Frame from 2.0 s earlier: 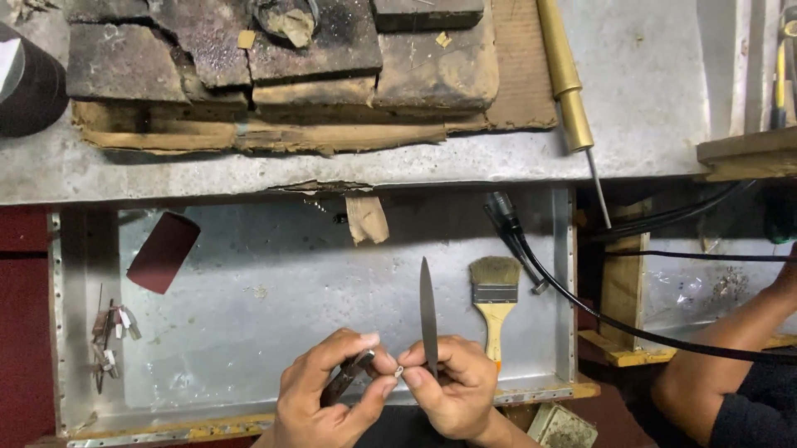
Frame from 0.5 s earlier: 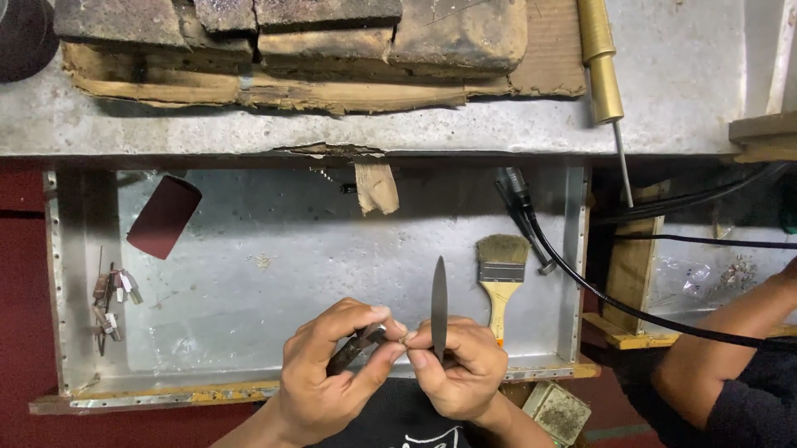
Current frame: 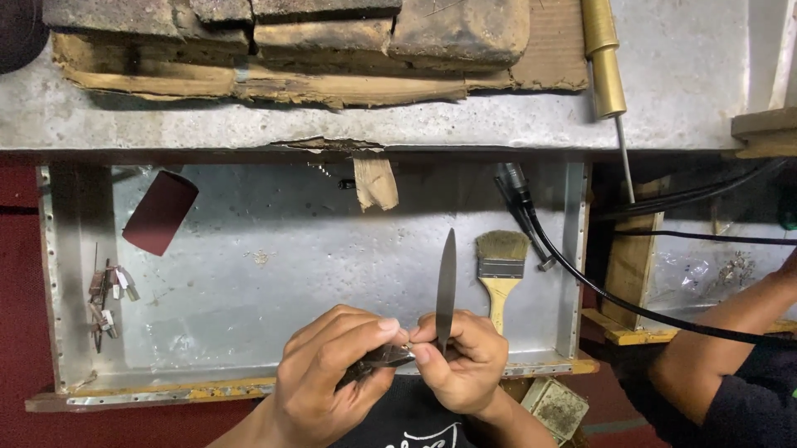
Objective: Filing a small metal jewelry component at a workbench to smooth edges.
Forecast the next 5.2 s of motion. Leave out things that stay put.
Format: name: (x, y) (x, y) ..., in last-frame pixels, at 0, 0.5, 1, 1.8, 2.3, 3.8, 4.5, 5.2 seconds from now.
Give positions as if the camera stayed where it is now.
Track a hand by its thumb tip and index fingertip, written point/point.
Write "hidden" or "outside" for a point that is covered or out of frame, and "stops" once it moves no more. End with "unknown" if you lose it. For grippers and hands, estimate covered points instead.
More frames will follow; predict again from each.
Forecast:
pointed metal file: (446, 292) (448, 276) (448, 272) (440, 246) (416, 247) (406, 257) (408, 254) (404, 232)
dark metal pliers: (371, 361) (390, 357) (387, 340) (370, 325) (364, 242) (356, 248) stops
small metal jewelry piece: (408, 347) (410, 339) (431, 330) (415, 299) (383, 216) (383, 211) stops
left hand: (391, 342)/(384, 324) (389, 336)/(390, 322) (384, 334)/(389, 309) (374, 339)/(395, 303) (357, 273)/(368, 214) (355, 263)/(373, 208) stops
right hand: (416, 343)/(415, 336) (417, 336)/(417, 329) (418, 329)/(420, 326) (423, 297)/(423, 294) (418, 294)/(419, 259) (413, 299)/(416, 263) (412, 293)/(416, 260) (408, 281)/(415, 247)

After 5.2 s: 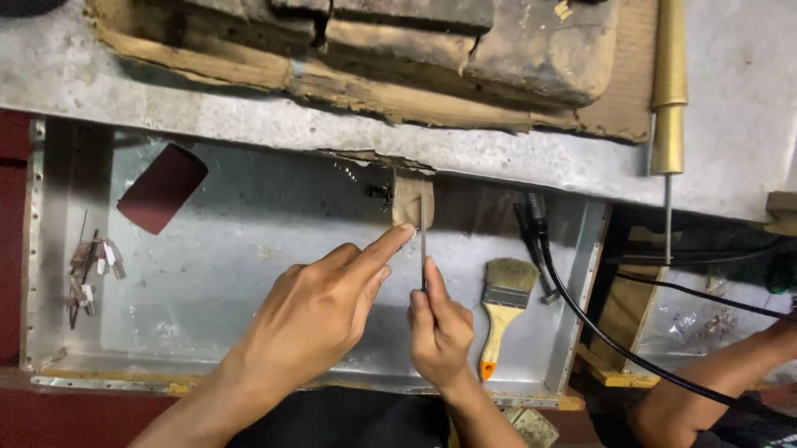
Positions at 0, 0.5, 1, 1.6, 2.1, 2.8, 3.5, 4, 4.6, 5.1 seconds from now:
pointed metal file: (423, 253) (427, 275) (429, 253) (426, 250) (421, 270) (432, 254) (471, 330) (454, 330) (462, 321) (459, 324)
dark metal pliers: (382, 265) (387, 263) (389, 257) (389, 257) (386, 262) (391, 256) (408, 376) (379, 404) (375, 392) (371, 405)
small metal jewelry piece: (415, 229) (415, 234) (416, 231) (417, 232) (416, 232) (417, 234) (444, 359) (413, 384) (419, 391) (419, 400)
left hand: (377, 282)/(403, 229) (380, 280)/(405, 229) (377, 280)/(405, 229) (379, 280)/(407, 228) (379, 279)/(404, 227) (379, 280)/(407, 228) (389, 402)/(426, 349) (425, 393)/(415, 359) (413, 395)/(401, 352) (421, 408)/(397, 363)
right hand: (420, 303)/(432, 270) (429, 318)/(438, 283) (437, 307)/(442, 273) (428, 306)/(438, 273) (415, 318)/(428, 287) (441, 303)/(444, 270) (447, 364)/(446, 348) (419, 382)/(421, 373) (421, 386)/(420, 377) (424, 389)/(415, 380)

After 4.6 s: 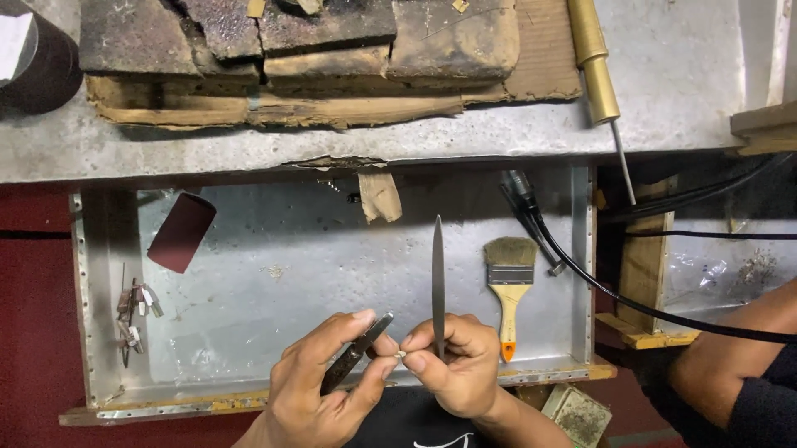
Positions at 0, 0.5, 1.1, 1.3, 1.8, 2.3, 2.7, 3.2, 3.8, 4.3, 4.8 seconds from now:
pointed metal file: (438, 290) (434, 292) (430, 285) (434, 286) (432, 286) (425, 280) (430, 281) (433, 287) (438, 286) (439, 285) (470, 259)
small metal jewelry piece: (401, 355) (401, 361) (401, 357) (401, 357) (399, 357) (396, 351) (397, 351) (394, 348) (396, 347) (394, 347) (419, 321)
left hand: (392, 356)/(368, 315) (402, 367)/(364, 324) (400, 365)/(358, 323) (401, 362)/(359, 322) (403, 363)/(359, 324) (401, 360)/(353, 320) (399, 355)/(359, 320) (386, 348)/(352, 310) (386, 349)/(353, 308) (387, 350)/(355, 307) (361, 377)/(390, 301)
right hand: (409, 353)/(409, 347) (409, 354)/(403, 349) (406, 351)/(400, 346) (408, 351)/(401, 345) (406, 351)/(400, 343) (405, 346)/(397, 340) (404, 349)/(399, 340) (400, 352)/(403, 345) (401, 351)/(405, 344) (403, 350)/(405, 342) (425, 320)/(425, 318)

